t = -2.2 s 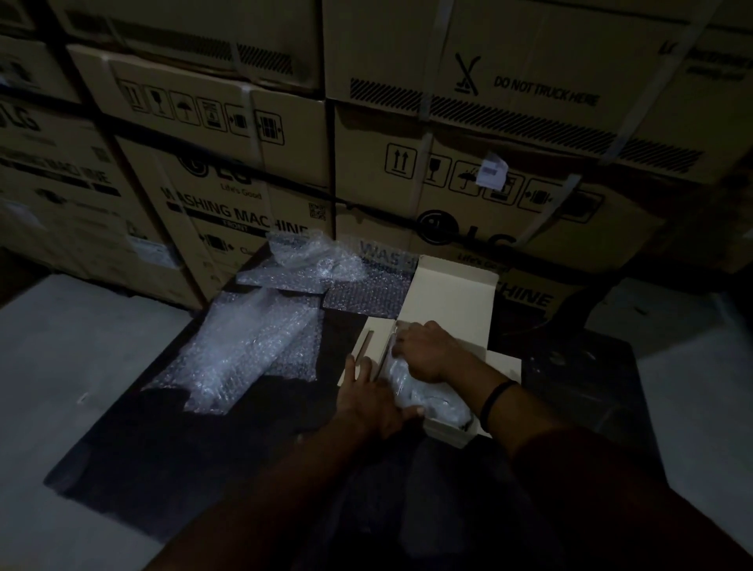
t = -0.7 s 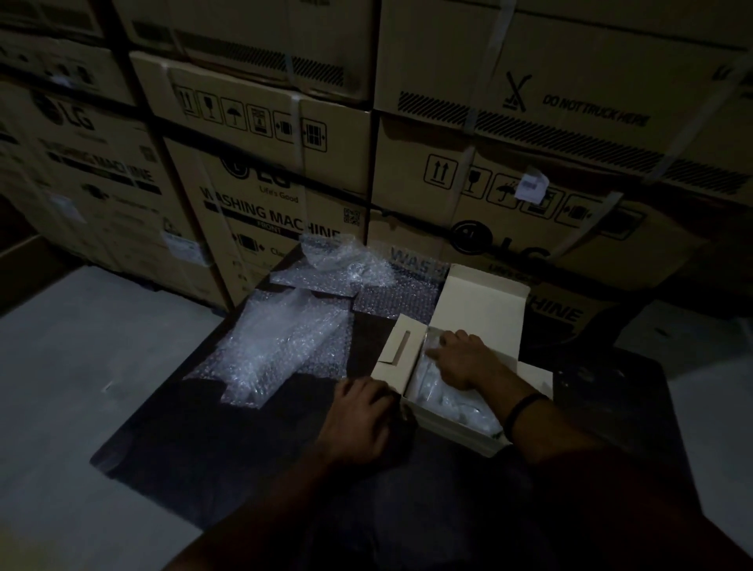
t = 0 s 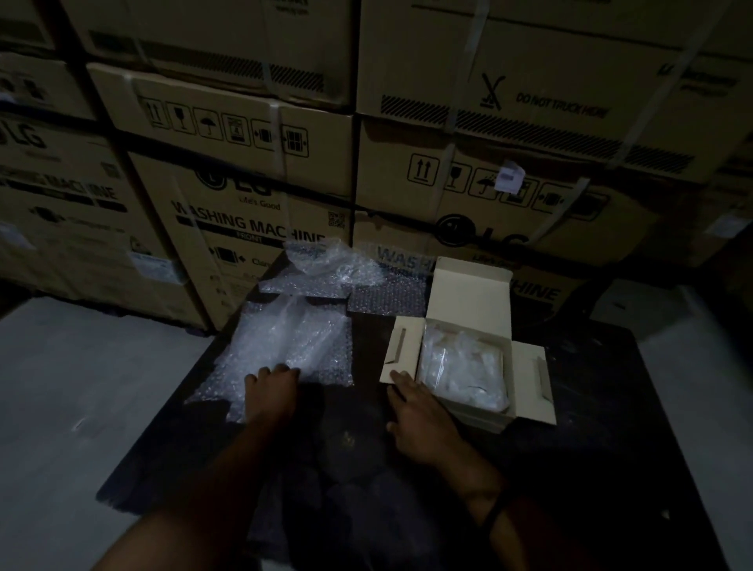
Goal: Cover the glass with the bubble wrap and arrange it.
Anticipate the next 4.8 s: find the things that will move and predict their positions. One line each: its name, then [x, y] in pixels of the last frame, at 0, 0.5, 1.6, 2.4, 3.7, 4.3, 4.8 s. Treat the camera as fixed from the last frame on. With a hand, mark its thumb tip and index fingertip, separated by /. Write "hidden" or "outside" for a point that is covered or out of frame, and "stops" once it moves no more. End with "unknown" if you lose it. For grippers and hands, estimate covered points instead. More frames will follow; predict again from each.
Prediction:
bubble wrap sheet: [273, 347] [300, 348] [447, 353] [481, 347] [491, 319] [477, 330] [470, 338]
left hand: [298, 384]/[298, 372] [308, 324]/[315, 327] [399, 328]/[385, 283] [439, 304]/[435, 324] [457, 323]/[456, 299] [435, 316]/[441, 310] [430, 338]/[443, 330]
right hand: [387, 418]/[388, 375] [383, 412]/[386, 379] [476, 350]/[498, 321] [518, 333]/[510, 321] [519, 330]/[513, 332] [509, 334]/[505, 334] [510, 377]/[499, 363]

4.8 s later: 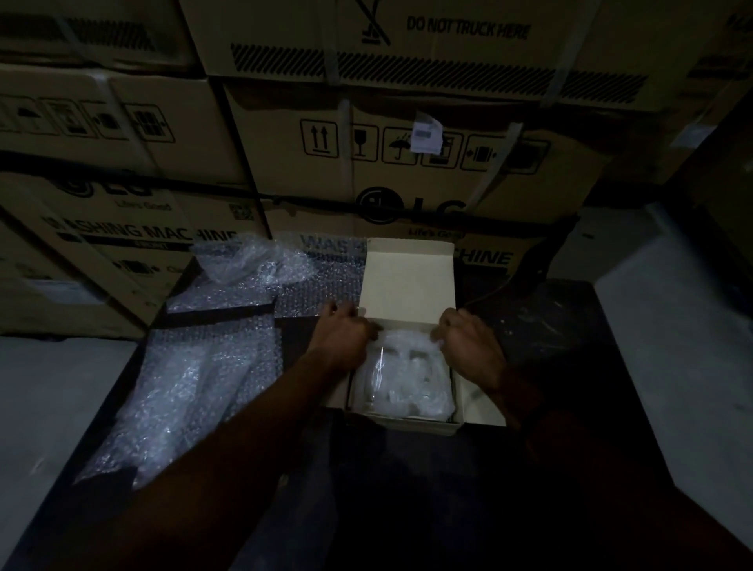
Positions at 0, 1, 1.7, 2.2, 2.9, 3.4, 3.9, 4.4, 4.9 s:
left hand: [362, 345]/[378, 330] [370, 358]/[372, 342] [368, 362]/[376, 328] [357, 378]/[356, 349] [397, 415]/[387, 406] [406, 428]/[387, 413] [394, 428]/[376, 417] [375, 418]/[356, 408] [389, 387]/[359, 359]
right hand: [460, 369]/[446, 357] [428, 363]/[409, 342] [440, 392]/[440, 367] [443, 401]/[441, 396] [411, 383]/[395, 375] [422, 383]/[400, 375] [463, 398]/[448, 401] [452, 401]/[436, 404] [446, 377]/[436, 368]

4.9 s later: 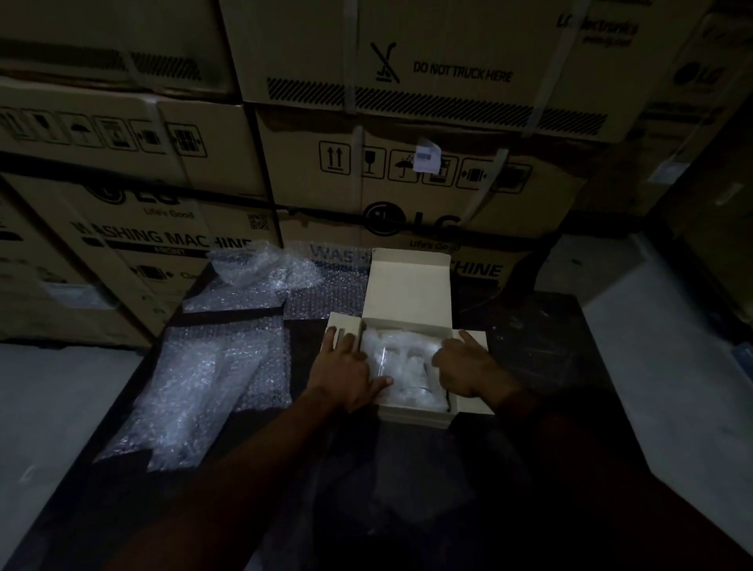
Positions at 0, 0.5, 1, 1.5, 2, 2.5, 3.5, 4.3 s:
bubble wrap sheet: [405, 339] [396, 337] [386, 336] [404, 339] [404, 339] [404, 339] [404, 339] hidden
bubble wrap sheet: [191, 396] [191, 396] [191, 396] [191, 396] [191, 396] [198, 395] [218, 385] [317, 372]
left hand: [391, 375]/[363, 353] [395, 381]/[373, 337] [385, 384]/[365, 346] [348, 387]/[348, 374] [238, 405]/[232, 367] [250, 408]/[240, 396] [207, 322]/[230, 331] [276, 300]/[288, 304]
right hand: [442, 371]/[433, 365] [416, 363]/[403, 346] [399, 348]/[387, 343] [423, 373]/[411, 350] [352, 458]/[346, 405] [345, 444]/[342, 396] [340, 443]/[342, 398] [354, 365]/[356, 367]

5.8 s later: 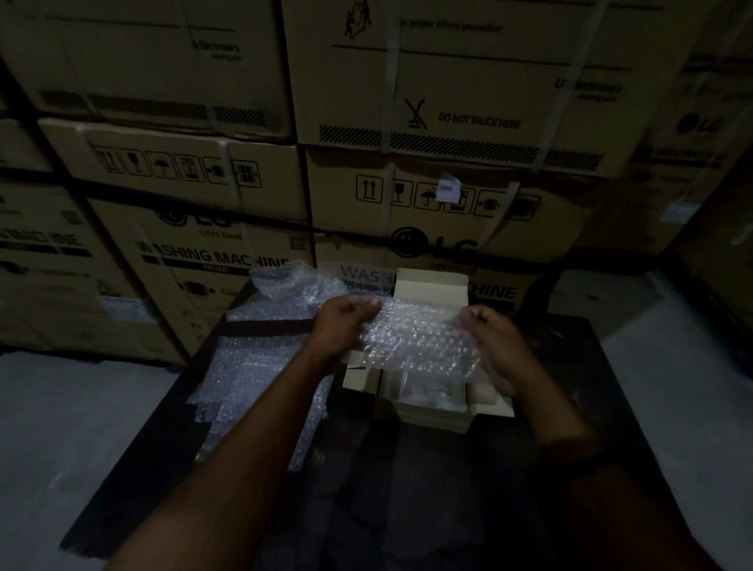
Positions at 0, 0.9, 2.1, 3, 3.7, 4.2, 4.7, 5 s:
bubble wrap sheet: [420, 337] [423, 349] [413, 352] [431, 350] [426, 399] stops
left hand: [378, 299]/[375, 315] [381, 326]/[386, 323] [374, 351]/[378, 323] [388, 331]/[395, 336] [391, 384]/[394, 378] [392, 389]/[391, 384] [411, 397]/[417, 389] [416, 401]/[407, 395]
right hand: [455, 313]/[453, 319] [457, 337]/[449, 331] [444, 353]/[441, 330] [464, 363]/[462, 347] [462, 394]/[457, 389] [467, 409]/[448, 397] [468, 403]/[450, 391] [461, 415]/[440, 406]

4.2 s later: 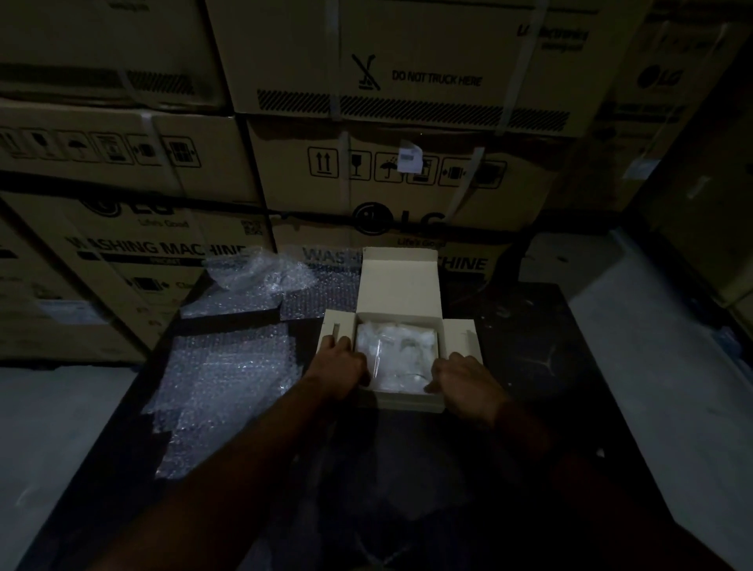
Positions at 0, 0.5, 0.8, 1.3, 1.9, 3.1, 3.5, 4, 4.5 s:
left hand: [363, 378]/[362, 372] [383, 385]/[390, 375] [389, 387]/[380, 381] [354, 381]/[354, 379] [384, 389]/[385, 383] [355, 381]/[354, 378] [356, 372]/[364, 353] [372, 383]/[373, 318] [369, 382]/[363, 315]
right hand: [442, 391]/[421, 380] [442, 385]/[423, 373] [435, 398]/[414, 390] [450, 395]/[432, 386] [451, 396]/[427, 384] [444, 386]/[430, 386] [443, 355]/[424, 345] [432, 392]/[423, 329] [424, 387]/[424, 332]

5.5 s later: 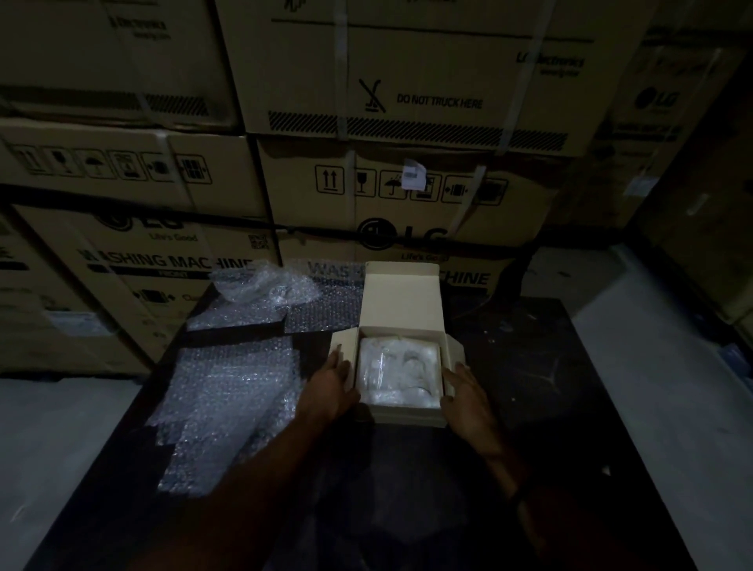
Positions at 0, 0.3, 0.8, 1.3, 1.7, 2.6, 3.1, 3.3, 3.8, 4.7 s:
bubble wrap sheet: [226, 424] [226, 424] [226, 424] [244, 421] [250, 401] [293, 403] [380, 394] [392, 410] [405, 406] [389, 388]
left hand: [357, 389]/[347, 361] [349, 396]/[340, 371] [310, 385]/[306, 372] [236, 420]/[229, 406] [226, 401]/[227, 370] [265, 377]/[288, 322] [328, 360]/[339, 376] [338, 382]/[339, 344] [351, 370]/[349, 335] [360, 372]/[357, 334]
right hand: [447, 395]/[444, 365] [448, 397]/[442, 368] [436, 403]/[437, 369] [345, 480]/[344, 418] [334, 468]/[338, 405] [318, 387]/[329, 369] [404, 381]/[415, 337] [414, 404]/[424, 333] [442, 386]/[441, 352] [427, 382]/[424, 345]

